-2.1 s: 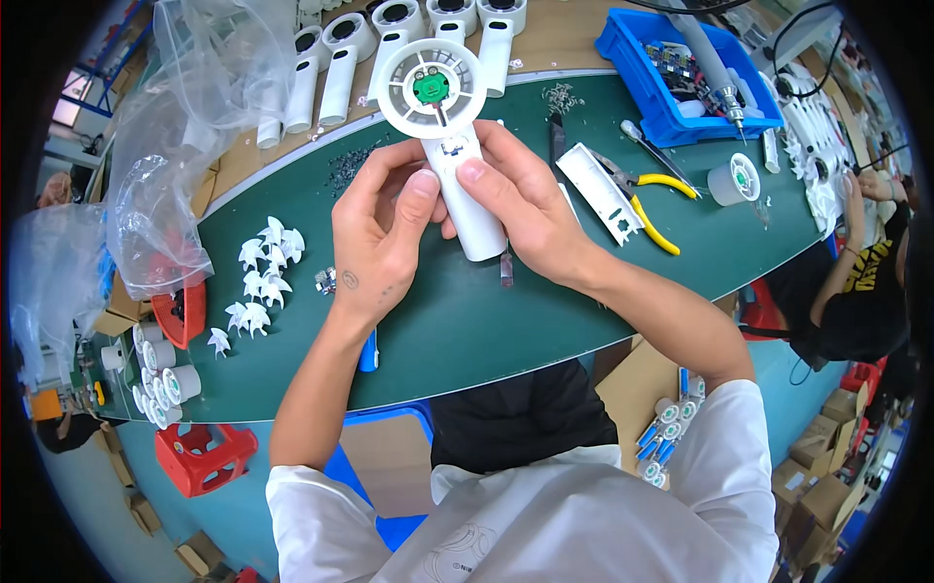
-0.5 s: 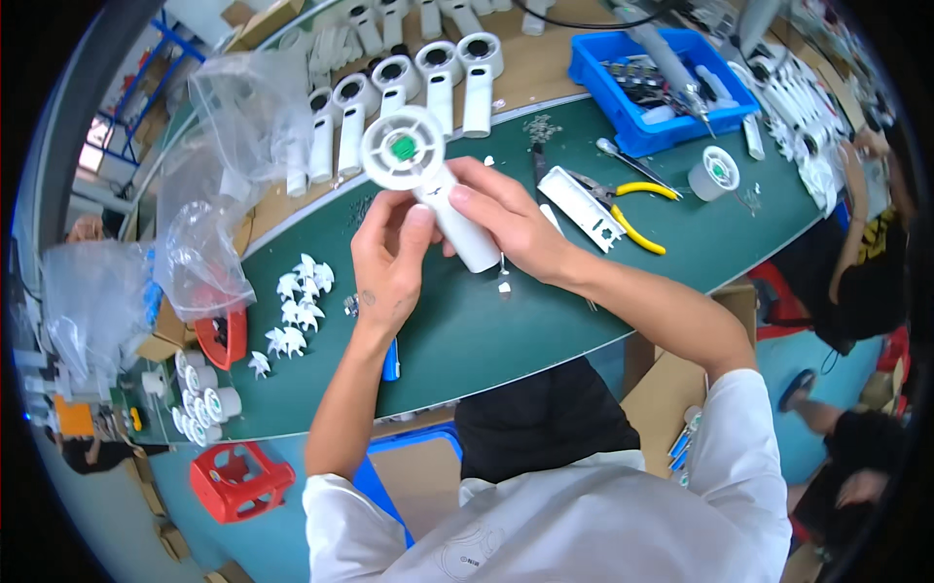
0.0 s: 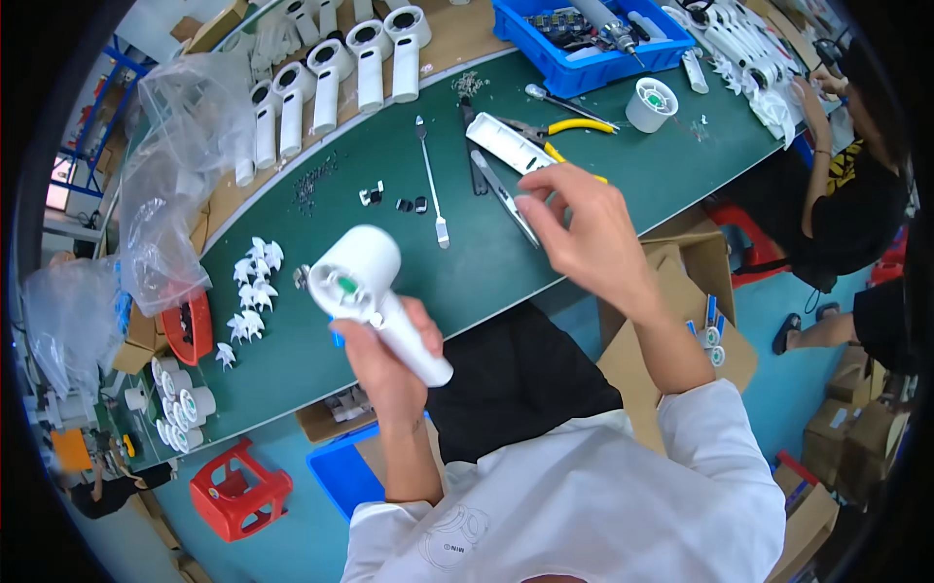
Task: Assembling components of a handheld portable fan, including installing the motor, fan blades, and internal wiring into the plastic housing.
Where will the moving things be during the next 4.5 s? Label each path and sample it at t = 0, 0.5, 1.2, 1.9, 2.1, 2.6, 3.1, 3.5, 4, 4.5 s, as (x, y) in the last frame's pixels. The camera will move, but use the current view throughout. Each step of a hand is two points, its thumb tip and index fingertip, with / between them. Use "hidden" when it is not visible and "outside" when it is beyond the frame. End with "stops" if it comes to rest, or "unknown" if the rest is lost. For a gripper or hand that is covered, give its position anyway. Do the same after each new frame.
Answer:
white handheld fan body: (376, 306) (423, 267) (422, 276) (425, 279) (427, 278) (427, 276) (427, 275) (427, 278) (413, 277) (301, 431)
metal tweezers: (505, 198) (548, 234) (493, 299) (496, 313) (494, 312) (498, 294) (500, 293) (502, 292) (569, 203) (558, 207)
left hand: (331, 322)/(388, 284) (456, 282)/(431, 261) (454, 288)/(422, 270) (453, 292)/(418, 268) (456, 292)/(418, 267) (456, 292)/(428, 269) (457, 290)/(431, 271) (458, 289)/(433, 273) (450, 281)/(420, 266) (294, 473)/(305, 401)
right hand: (528, 205)/(532, 190) (529, 241)/(524, 218) (459, 306)/(455, 285) (456, 311)/(449, 293) (456, 311)/(445, 291) (469, 294)/(456, 285) (475, 293)/(457, 288) (477, 292)/(461, 290) (566, 208)/(550, 171) (547, 207)/(536, 169)

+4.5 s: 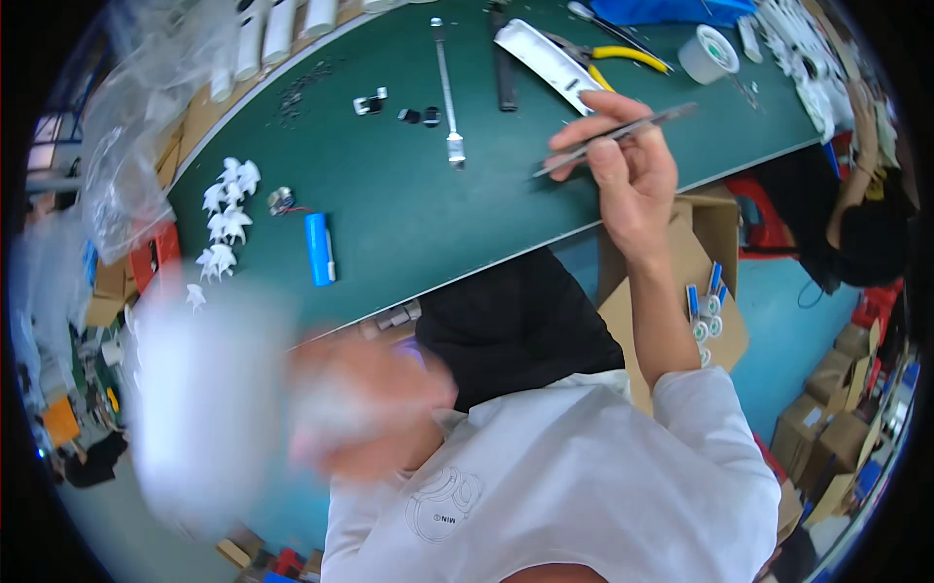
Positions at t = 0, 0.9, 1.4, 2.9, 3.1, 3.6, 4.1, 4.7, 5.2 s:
white handheld fan body: (270, 408) (311, 563) (358, 76) outside (395, 2) (394, 13) (406, 3) outside outside
metal tweezers: (616, 138) (629, 133) (629, 51) (607, 49) stops
small black display cover: (410, 115) (410, 115) hidden (359, 61) (360, 73) (377, 83) (380, 81) (380, 72) (380, 64)
left hand: (265, 461)/(274, 369) outside (420, 102)/(382, 78) (372, 78)/(354, 44) (381, 94)/(349, 48) (394, 105)/(362, 66) (391, 112)/(361, 92) (390, 100)/(372, 50) (345, 85)/(325, 96)
right hand: (600, 136)/(588, 90) (607, 137)/(599, 87) (635, 64)/(638, 55) (379, 36)/(394, 40) (375, 50)/(380, 61) (388, 70)/(377, 67) (391, 66)/(390, 54) (384, 74)/(388, 46) (393, 56)/(394, 36)

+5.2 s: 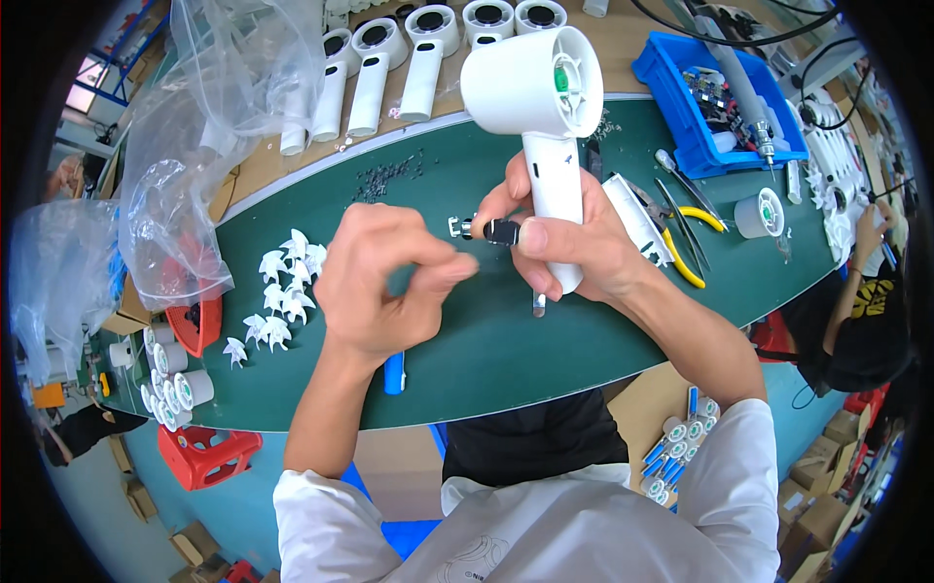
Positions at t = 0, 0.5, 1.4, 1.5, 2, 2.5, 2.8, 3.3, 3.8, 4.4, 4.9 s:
white handheld fan body: (549, 149) (551, 152) (546, 153) (547, 149) (555, 142) (497, 167) (492, 182) (485, 194) (485, 189) (476, 234) (502, 347)
small black display cover: (502, 232) (497, 234) (494, 228) (494, 227) (471, 209) (471, 195) (483, 190) (492, 198) (491, 192) (479, 234) (504, 354)
left hand: (461, 239)/(439, 246) (485, 255)/(493, 238) (490, 247)/(493, 219) (482, 239)/(481, 218) (448, 210)/(445, 207) (448, 202)/(459, 208) (453, 202)/(466, 205) (476, 208)/(478, 219) (485, 207)/(479, 179) (475, 244)/(485, 218) (498, 367)/(506, 323)
right hand: (521, 233)/(510, 187) (516, 247)/(509, 189) (506, 240)/(504, 185) (501, 232)/(506, 182) (494, 218)/(514, 172) (521, 181)/(474, 173) (510, 204)/(469, 176) (500, 217)/(470, 189) (503, 204)/(489, 179) (518, 283)/(499, 211) (532, 367)/(517, 329)

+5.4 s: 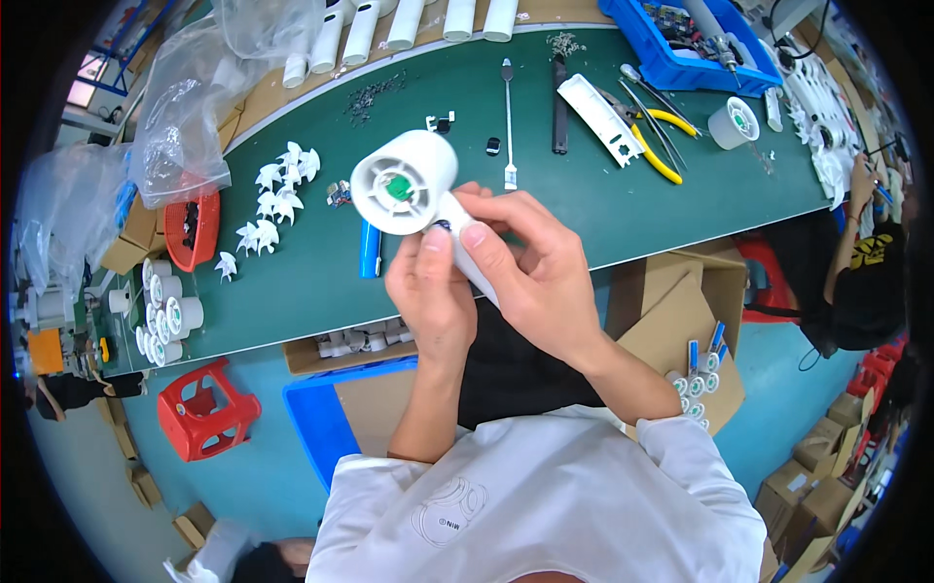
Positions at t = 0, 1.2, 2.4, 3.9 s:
white handheld fan body: (438, 219) (413, 219) (401, 238) (450, 219)
small black display cover: (441, 226) (413, 232) (397, 253) (454, 227)
metal pry spatula: (509, 124) (504, 324) (443, 330) (559, 241)
left hand: (429, 224)/(443, 191) (393, 235)/(439, 207) (371, 260)/(417, 215) (432, 230)/(474, 200)
right hand: (477, 228)/(467, 206) (516, 333)/(500, 318) (489, 356)/(482, 347) (567, 272)/(550, 272)

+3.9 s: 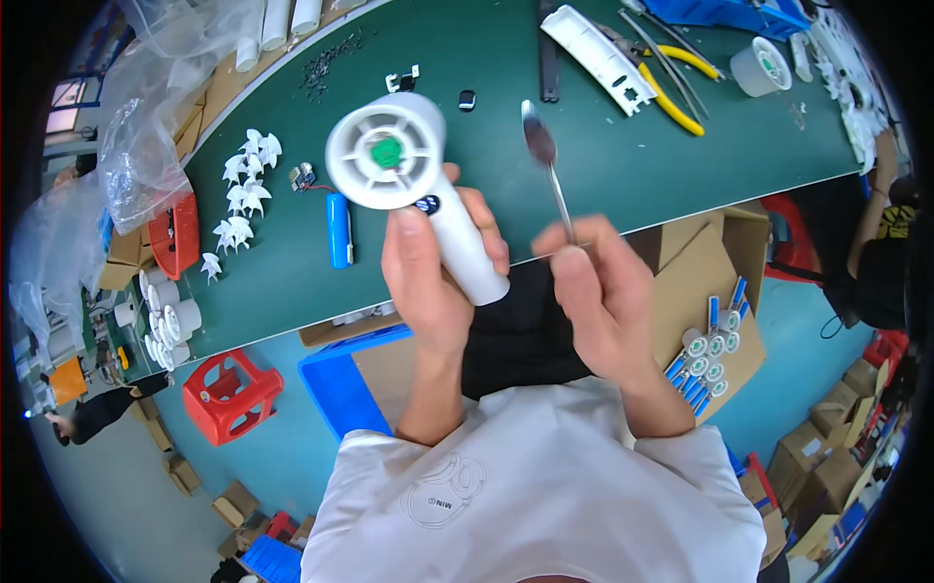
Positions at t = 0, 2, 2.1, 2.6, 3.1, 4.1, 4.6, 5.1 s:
white handheld fan body: (420, 195) (373, 481) (291, 470) (191, 299) outside (309, 398) (387, 386) (372, 363)
small black display cover: (426, 204) hidden hidden hidden hidden (349, 377) hidden hidden
metal pry spatula: (560, 204) (528, 140) (538, 126) (542, 126) (567, 117) (572, 94) (311, 246) (255, 267)
left hand: (398, 213)/(449, 168) (293, 580)/(293, 565) outside (157, 404)/(184, 299) outside/(287, 582) (355, 365)/(354, 367) (409, 368)/(417, 365) (400, 346)/(410, 347)
right hand: (565, 251)/(545, 249) (492, 186)/(481, 178) (501, 174)/(491, 168) (500, 178)/(488, 168) (529, 158)/(517, 147) (551, 139)/(536, 123) (321, 297)/(320, 273) (282, 283)/(286, 265)

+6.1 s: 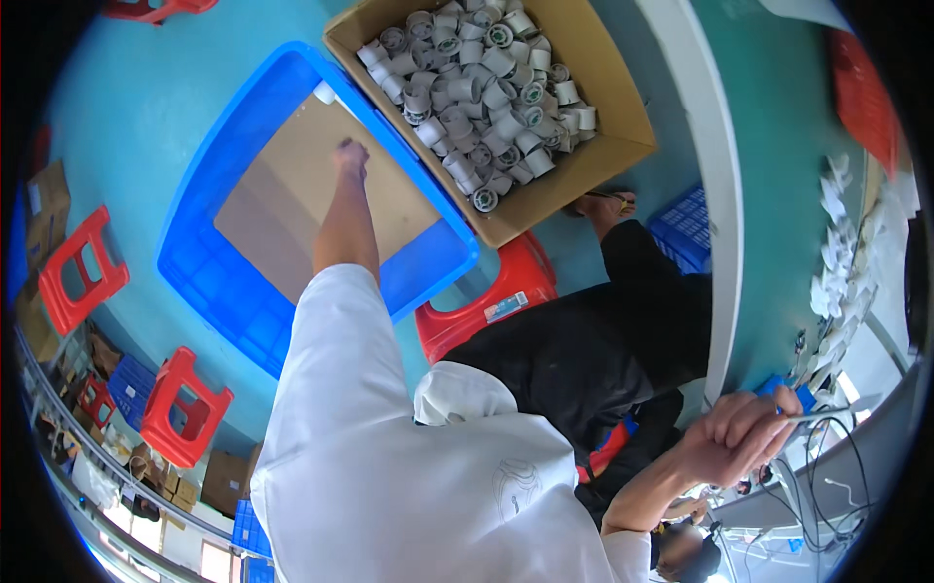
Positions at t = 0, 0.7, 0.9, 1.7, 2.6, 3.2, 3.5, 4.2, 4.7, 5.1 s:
metal pry spatula: (810, 417) (796, 328) (793, 319) (737, 421) (756, 409) stops
large blue plastic bin with cardboard liner: (318, 204) (350, 245) (338, 245) (489, 327) stops
left hand: (357, 145)/(355, 140) (401, 280)/(400, 253) (386, 277)/(389, 250) (411, 261)/(400, 256) (416, 243)/(422, 225) (528, 251)/(530, 238) (580, 260)/(584, 247) (645, 400)/(667, 371) (720, 422)/(739, 411) (796, 340)/(802, 319)
right hand: (783, 422)/(781, 387) (779, 388)/(767, 361) (777, 385)/(761, 361) (718, 451)/(726, 441) (704, 442)/(724, 446) (722, 446)/(733, 444) (717, 458)/(727, 449) (725, 455)/(729, 450) (732, 454)/(732, 472) (720, 462)/(751, 462)

